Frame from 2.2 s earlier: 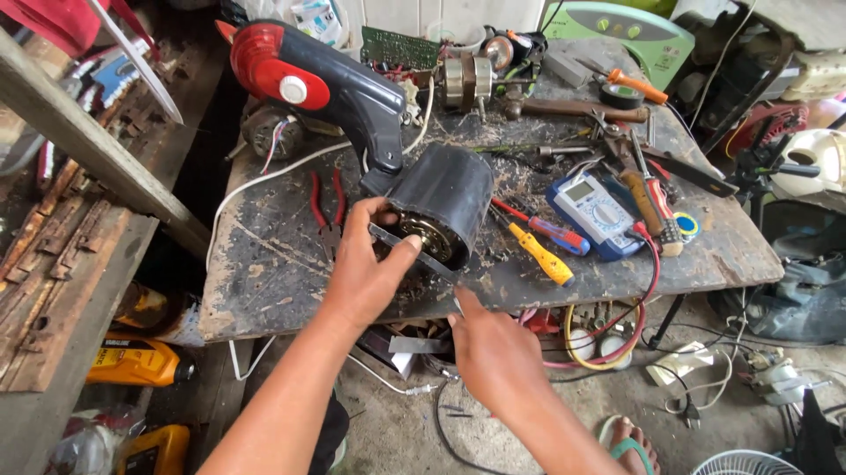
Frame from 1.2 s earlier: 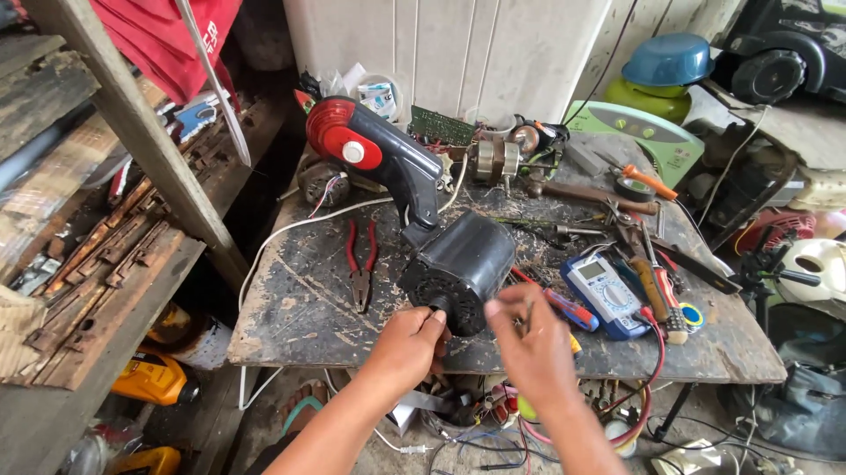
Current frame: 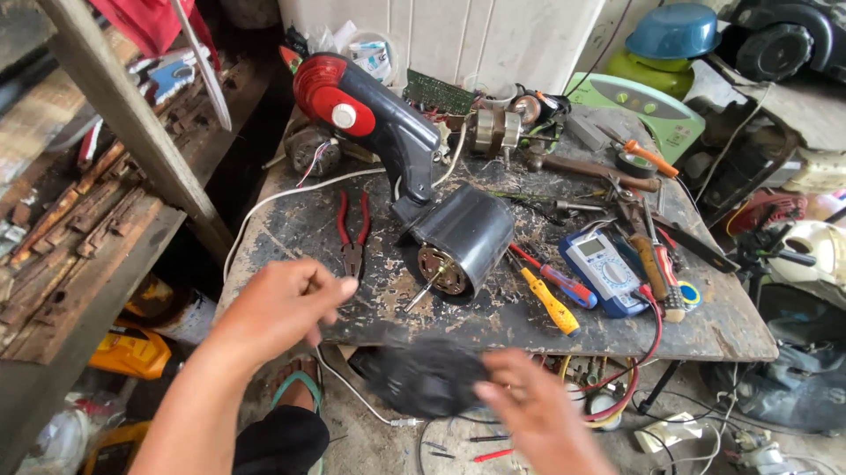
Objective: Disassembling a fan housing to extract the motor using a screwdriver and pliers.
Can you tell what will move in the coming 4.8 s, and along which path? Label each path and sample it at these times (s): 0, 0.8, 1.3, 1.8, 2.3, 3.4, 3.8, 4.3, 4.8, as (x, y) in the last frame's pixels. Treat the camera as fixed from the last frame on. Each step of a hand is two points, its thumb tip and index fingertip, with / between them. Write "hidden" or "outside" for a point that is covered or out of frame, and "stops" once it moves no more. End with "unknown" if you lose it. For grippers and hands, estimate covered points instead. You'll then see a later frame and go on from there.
brass fan motor with shaft: (444, 270) (443, 267) (449, 267) (451, 267) (451, 270) (449, 258) (442, 249) (451, 190) (447, 143)
black cylindrical motor housing: (465, 235) (465, 235) (465, 235) (465, 235) (465, 235) (473, 219) (474, 214) (489, 219) (502, 218)
black round vented cover: (426, 377) (574, 355) (551, 435) (577, 385) (586, 270) (545, 276) stops
lime green screwdriver: hidden (674, 442) outside outside (678, 363) (579, 286) (579, 286) (579, 286) hidden
left hand: (356, 285)/(340, 314) (428, 300)/(406, 325) (430, 301)/(403, 320) (441, 296)/(413, 320) (434, 300)/(414, 325) (433, 273)/(421, 309) (416, 253)/(403, 296) (408, 135)/(402, 198) (370, 56)/(373, 127)
right hand: (486, 386)/(483, 367) (626, 366)/(629, 348) (601, 439)/(601, 433) (627, 406)/(630, 393) (633, 281)/(634, 275) (479, 252)/(503, 202) (478, 241)/(503, 199) (516, 195)/(517, 204) (535, 191)/(537, 185)

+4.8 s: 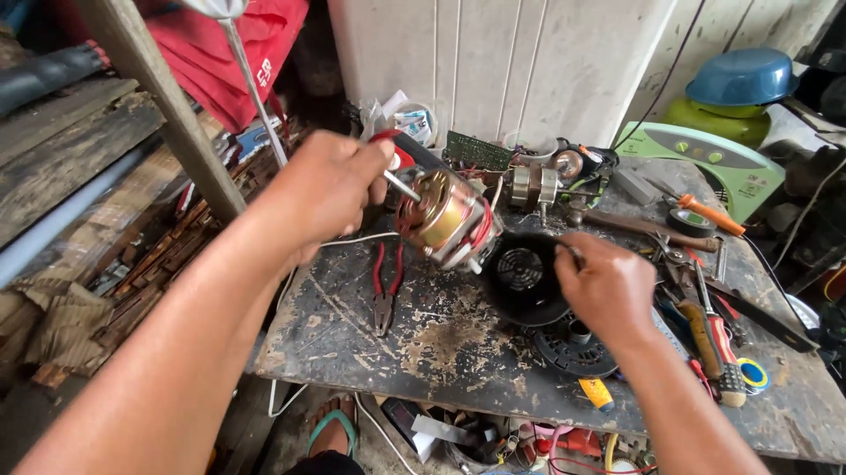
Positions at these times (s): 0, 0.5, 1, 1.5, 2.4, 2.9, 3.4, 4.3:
red and black fan stand: (407, 158) (407, 158) (407, 158) (407, 158) (407, 158) (407, 158) (407, 158) (393, 145)
brass fan motor with shaft: (447, 219) (444, 301) (439, 338) (431, 343) (427, 340) (427, 340) (427, 340) (466, 310)
black cylindrical motor housing: (526, 277) (574, 255) (550, 254) (538, 263) stops
left hand: (379, 149)/(381, 206) (380, 288)/(392, 335) (387, 339)/(401, 380) (367, 347)/(384, 382) (358, 316)/(364, 352) (363, 292)/(367, 298) (393, 262)/(385, 264) (432, 231)/(421, 212)
right hand: (560, 252)/(561, 246) (625, 240)/(608, 238) (569, 267)/(575, 246) (587, 296)/(600, 258) unknown

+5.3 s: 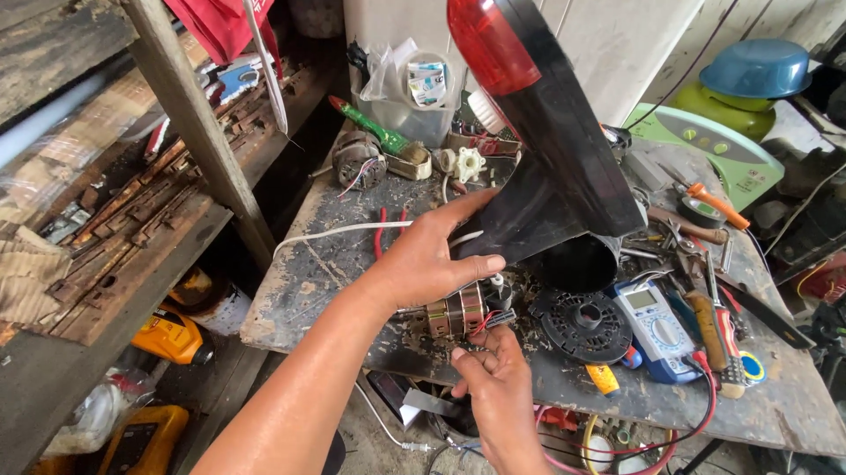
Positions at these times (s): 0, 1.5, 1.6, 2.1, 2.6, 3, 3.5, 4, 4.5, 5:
red and black fan stand: (549, 139) (574, 169) (574, 165) (576, 158) (567, 157) (568, 150) (569, 153) (573, 155) (569, 155) (560, 156)
lime green screwdriver: hidden outside outside (589, 253) (562, 234) (560, 232) (560, 238) (554, 236) (545, 232) (540, 230)
left hand: (500, 261)/(499, 188) (507, 254)/(500, 203) (506, 251)/(496, 201) (504, 256)/(485, 199) (504, 265)/(480, 186) (503, 260)/(474, 190) (502, 267)/(479, 198) (501, 268)/(481, 202) (501, 267)/(494, 243) (499, 264)/(489, 237)
right hand: (457, 351)/(473, 340) outside outside (595, 250)/(621, 222) (565, 227)/(591, 200) (565, 234)/(579, 198) (557, 247)/(572, 210) (541, 247)/(567, 204) (538, 234)/(557, 198) (529, 233)/(547, 197)

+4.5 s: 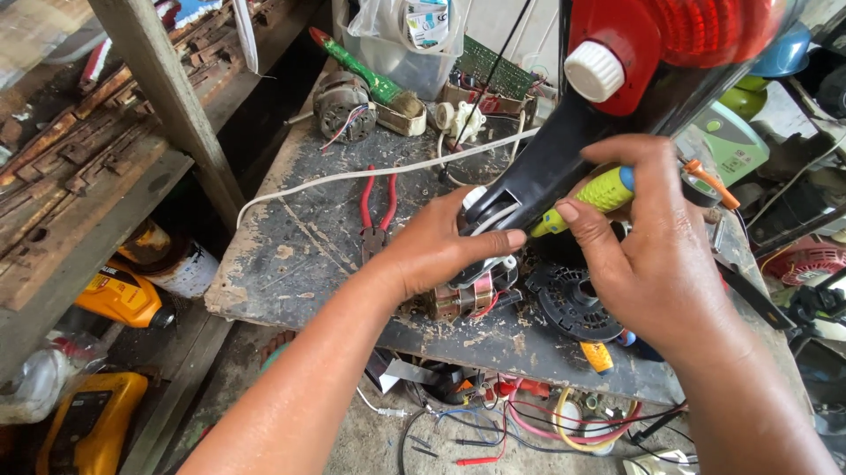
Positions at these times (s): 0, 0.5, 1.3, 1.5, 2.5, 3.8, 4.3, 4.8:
red and black fan stand: (608, 112) (597, 112) (600, 118) (602, 122) (579, 126) (580, 121) (598, 118) (605, 111)
lime green screwdriver: (586, 201) (582, 198) (590, 204) (601, 208) (535, 327) stops
yellow-orange screwdriver: (596, 356) (596, 356) (596, 356) (596, 356) (596, 356) (707, 379) (744, 373) (610, 203)
left hand: (520, 239)/(506, 210) (519, 235)/(500, 203) (524, 239)/(506, 203) (525, 243)/(508, 209) (521, 240)/(504, 204) (520, 243)/(462, 188) (524, 245)/(503, 218) (522, 244)/(499, 218)
right hand: (569, 203)/(595, 162) (559, 202)/(586, 159) (563, 208)/(586, 151) (563, 213)/(598, 169) (537, 339)/(548, 338) (749, 389)/(734, 384) (802, 387)/(784, 386) (634, 188)/(653, 172)

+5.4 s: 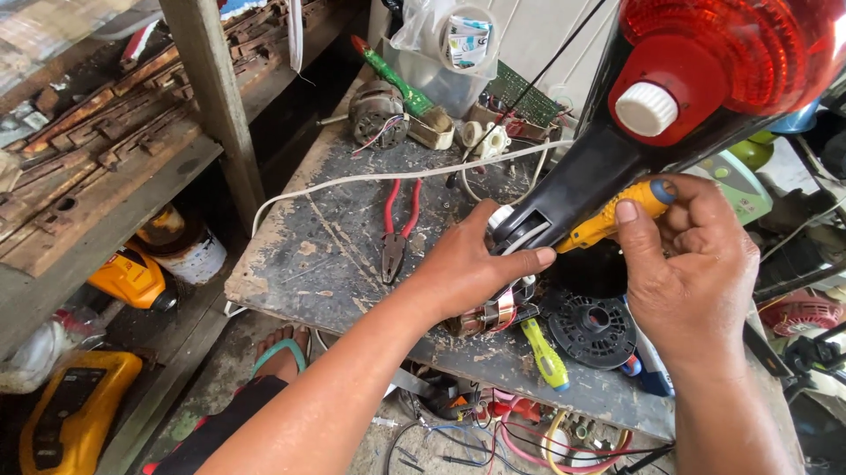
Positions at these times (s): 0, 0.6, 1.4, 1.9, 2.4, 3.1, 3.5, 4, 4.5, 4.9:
red and black fan stand: (634, 139) (637, 128) (633, 131) (628, 141) (609, 131) (594, 140) (599, 140) (595, 135) (600, 136) (607, 136)
yellow-orange screwdriver: (612, 218) (617, 214) (601, 224) (616, 213) (622, 211) (589, 214) (596, 217) (600, 221) (592, 219) (602, 222)
left hand: (550, 255)/(499, 207) (551, 250)/(493, 196) (556, 254)/(513, 220) (558, 255)/(518, 215) (554, 250)/(513, 234) (548, 253)/(521, 223) (555, 252)/(511, 218) (553, 248)/(484, 199) (558, 254)/(524, 229) (556, 255)/(524, 230)
right hand: (627, 203)/(646, 191) (613, 209)/(634, 176) (618, 209)/(628, 171) (675, 199)/(675, 178) (627, 196)/(662, 175) (580, 205)/(601, 197) (590, 216)/(611, 211) (616, 233)/(595, 230) (579, 214)/(605, 207) (600, 222)/(609, 217)

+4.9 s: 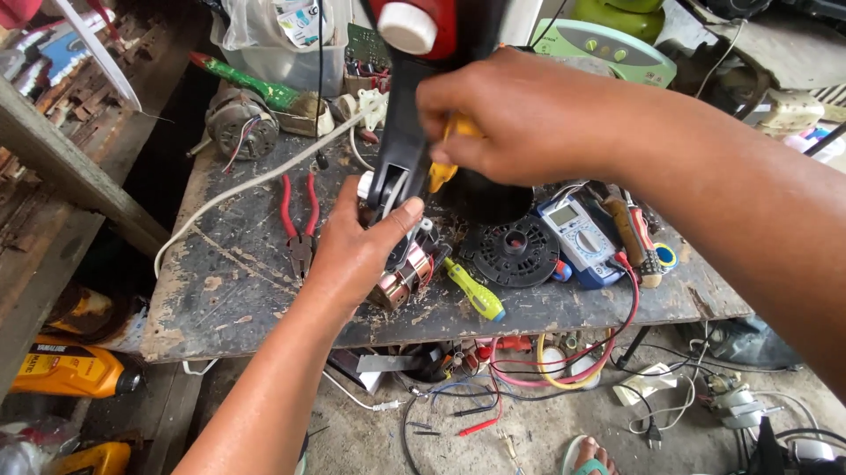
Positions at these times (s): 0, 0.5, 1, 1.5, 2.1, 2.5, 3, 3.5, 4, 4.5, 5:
red and black fan stand: (420, 66) (423, 66) (420, 69) (422, 70) (422, 65) (424, 65) (414, 69) (417, 69) (391, 55) (320, 56) (271, 49)
yellow-orange screwdriver: (449, 152) (455, 160) (525, 160) (450, 215) (503, 269) (482, 271) (484, 277) (488, 289) (489, 296) (486, 299) (476, 296)
left hand: (416, 200)/(394, 185) (414, 199)/(379, 176) (411, 202)/(391, 186) (418, 198)/(390, 198) (415, 199)/(387, 198) (413, 199)/(385, 196) (420, 198)/(393, 197) (408, 187)/(394, 190) (394, 186)/(375, 181) (364, 175)/(349, 180) (346, 182)/(320, 181)
right hand: (440, 154)/(449, 145) (431, 154)/(453, 129) (536, 160)/(527, 132) (416, 217)/(411, 206) (443, 214)/(438, 203) (422, 215)/(419, 209) (416, 223)/(411, 208) (416, 222)/(409, 213) (425, 231)/(416, 212) (425, 235)/(416, 212) (434, 244)/(422, 206)

